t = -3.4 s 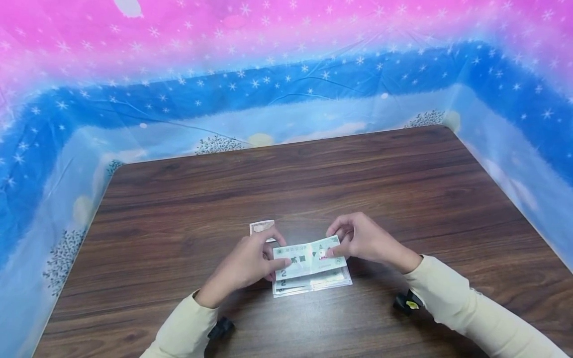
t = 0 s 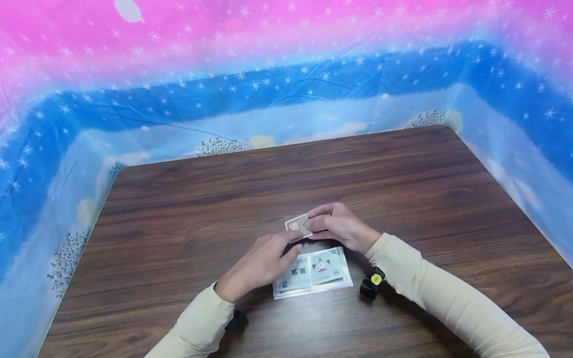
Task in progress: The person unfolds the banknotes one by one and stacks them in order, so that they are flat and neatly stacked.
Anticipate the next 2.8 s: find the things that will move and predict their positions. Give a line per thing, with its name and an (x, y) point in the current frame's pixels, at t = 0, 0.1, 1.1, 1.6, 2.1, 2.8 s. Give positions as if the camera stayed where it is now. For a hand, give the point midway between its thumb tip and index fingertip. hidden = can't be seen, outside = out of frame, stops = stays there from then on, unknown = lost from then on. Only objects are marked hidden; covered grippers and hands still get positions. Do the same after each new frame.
pinkish-brown play banknote: (299, 227) (298, 227) (297, 227) (299, 227) (301, 233) (302, 245)
left hand: (296, 236) (294, 233) (290, 220) (294, 223) (283, 227) (278, 239)
right hand: (301, 220) (301, 219) (295, 226) (293, 233) (305, 230) (316, 237)

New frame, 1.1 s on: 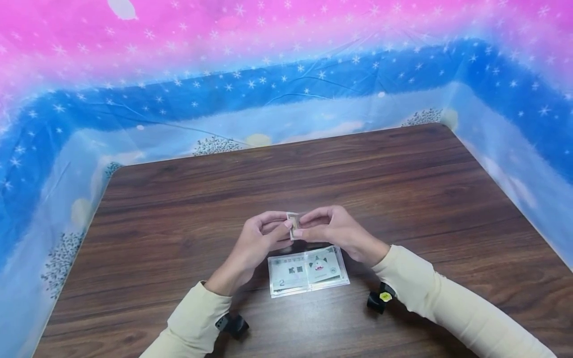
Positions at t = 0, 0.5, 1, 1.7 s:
pinkish-brown play banknote: (294, 226) (296, 226) (298, 232) (300, 244)
left hand: (286, 219) (291, 222) (280, 226) (275, 238)
right hand: (292, 225) (290, 232) (301, 229) (313, 236)

